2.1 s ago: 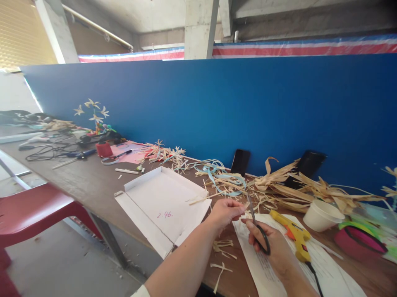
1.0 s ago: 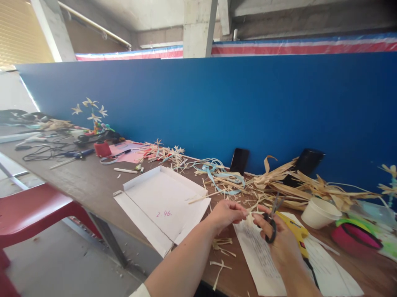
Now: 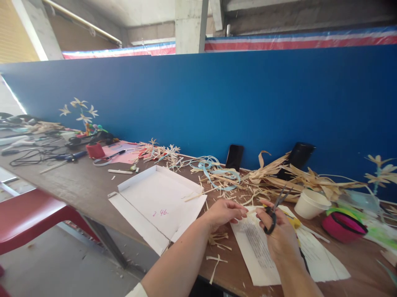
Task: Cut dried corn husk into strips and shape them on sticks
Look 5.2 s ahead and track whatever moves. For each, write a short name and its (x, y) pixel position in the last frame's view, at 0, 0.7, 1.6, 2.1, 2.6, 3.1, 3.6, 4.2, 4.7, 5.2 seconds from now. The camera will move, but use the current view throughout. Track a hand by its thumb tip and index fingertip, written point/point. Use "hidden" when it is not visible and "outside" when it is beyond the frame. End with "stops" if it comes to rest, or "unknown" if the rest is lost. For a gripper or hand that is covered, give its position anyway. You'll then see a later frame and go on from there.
black-handled scissors: (273, 212) (276, 212) (300, 215) (300, 216) (292, 214) (264, 214) (248, 217) stops
small pale corn husk strip: (251, 210) (253, 209) (260, 208) (249, 217) (253, 201) (245, 192) (240, 188) stops
left hand: (247, 214)/(248, 212) (249, 216)/(246, 214) (257, 210)/(253, 213) (249, 221)/(242, 218) (252, 210)/(247, 210) (246, 196)/(243, 197) (241, 191)/(239, 194) (243, 193)/(241, 197) stops
right hand: (257, 209)/(261, 200) (259, 208)/(262, 199) (279, 207)/(283, 203) (280, 208)/(285, 204) (273, 208)/(276, 203) (253, 207)/(250, 208) (240, 212)/(235, 212) (240, 213)/(236, 213) (238, 214)/(235, 215) (238, 214)/(236, 218)

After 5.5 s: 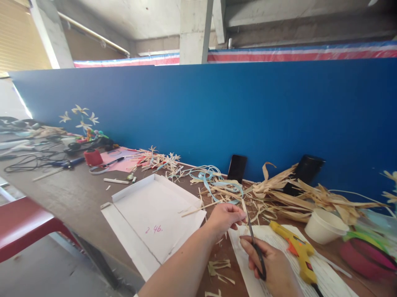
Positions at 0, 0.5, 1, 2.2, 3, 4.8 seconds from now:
black-handled scissors: (254, 243) (256, 241) (258, 243) (258, 240) (258, 241) (284, 239)
small pale corn husk strip: (245, 210) (248, 215) (249, 220) (250, 221) (250, 222) (259, 237)
left hand: (248, 214)/(244, 217) (251, 222)/(246, 223) (250, 228)/(248, 227) (248, 228)/(249, 226) (248, 229)/(249, 228) (255, 233)/(254, 234)
right hand: (242, 238)/(239, 241) (247, 238)/(241, 236) (246, 237)/(241, 238) (247, 238)/(242, 239) (247, 238)/(242, 241) (266, 232)/(271, 221)

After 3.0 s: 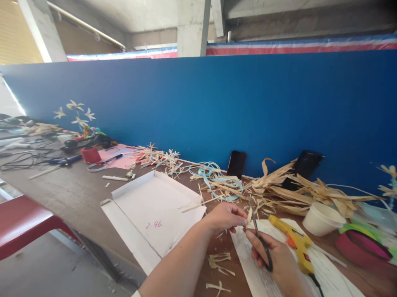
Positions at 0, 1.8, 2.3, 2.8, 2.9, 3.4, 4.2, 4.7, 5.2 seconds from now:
black-handled scissors: (258, 234) (283, 232) (283, 232) (279, 232) (278, 231) (258, 234) (258, 233) (258, 233) (262, 233)
small pale corn husk strip: (249, 216) (258, 230) (258, 231) (258, 228) (258, 231) (249, 210) (248, 210) (249, 210) (243, 208)
left hand: (248, 223)/(248, 222) (255, 227)/(254, 228) (257, 227)/(258, 231) (259, 229)/(257, 228) (259, 227)/(255, 227) (251, 211)/(247, 211) (250, 213)/(249, 211) (251, 213)/(248, 211) (246, 205)/(241, 206)
right hand: (247, 232)/(242, 234) (266, 226)/(270, 215) (265, 227)/(270, 213) unknown

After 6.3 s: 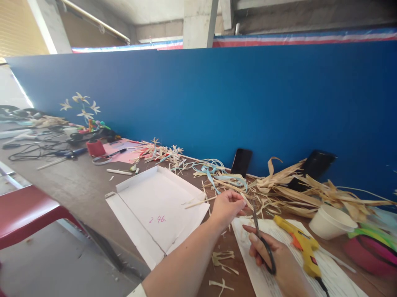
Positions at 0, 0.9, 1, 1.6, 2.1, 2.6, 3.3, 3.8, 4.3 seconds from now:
black-handled scissors: (259, 235) (261, 236) (263, 232) (280, 231) (277, 231) (280, 232) (260, 235) stops
small pale corn husk strip: (246, 200) (245, 201) (245, 201) (260, 222) (259, 223) (261, 220) (252, 208) stops
left hand: (246, 201)/(243, 201) (247, 201)/(242, 201) (248, 200)/(242, 200) (263, 224)/(256, 222) (263, 220)/(257, 219) (264, 221)/(259, 220) (254, 207)/(250, 207) stops
right hand: (250, 233)/(244, 228) (250, 232)/(245, 230) (253, 230)/(248, 227) (263, 229)/(266, 218) (259, 228)/(262, 218) (263, 227)/(265, 217) (251, 232)/(243, 227) stops

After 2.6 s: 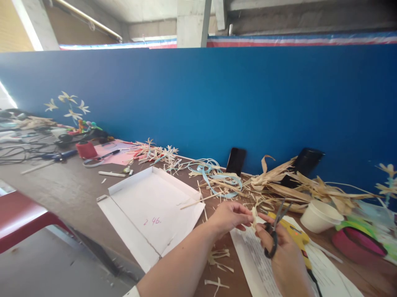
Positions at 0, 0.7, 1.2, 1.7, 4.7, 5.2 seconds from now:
black-handled scissors: (273, 229) (254, 232) (254, 233) (255, 232) (277, 228) (272, 229)
small pale corn husk strip: (254, 217) (246, 206) (247, 205) (246, 205) (255, 219) (257, 222)
left hand: (257, 219)/(252, 217) (248, 205)/(244, 205) (249, 206)/(244, 206) (249, 206)/(244, 206) (254, 216)/(246, 215) (251, 224)/(253, 221)
right hand: (256, 225)/(259, 215) (245, 229)/(238, 225) (243, 229)/(239, 225) (243, 229)/(239, 226) (258, 225)/(261, 213) (256, 228)/(261, 216)

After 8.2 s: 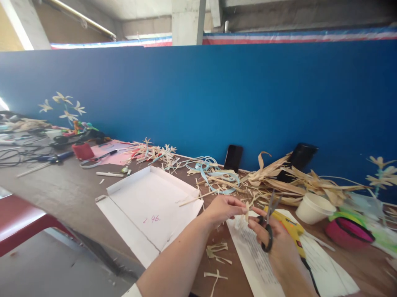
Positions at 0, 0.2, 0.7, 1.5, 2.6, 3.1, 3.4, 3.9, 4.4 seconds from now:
black-handled scissors: (267, 222) (266, 222) (266, 223) (301, 223) (280, 227) (274, 224) (266, 223) (250, 228) (249, 227)
small pale corn husk strip: (247, 211) (251, 214) (252, 216) (248, 213) (255, 218) (255, 223) (247, 202) (241, 196) (241, 197)
left hand: (249, 211)/(246, 209) (253, 215)/(250, 215) (252, 211)/(248, 212) (247, 214)/(249, 211) (255, 222)/(246, 223) (256, 226)/(252, 225) (248, 207)/(245, 208) (243, 197)/(239, 199) (243, 199)/(240, 201)
right hand: (252, 221)/(253, 207) (250, 224)/(253, 208) (251, 223)/(252, 211) (279, 217)/(281, 211) (261, 223)/(264, 213) (257, 221)/(260, 210) (252, 220)/(253, 213) (239, 225)/(235, 220) (238, 226)/(235, 221)

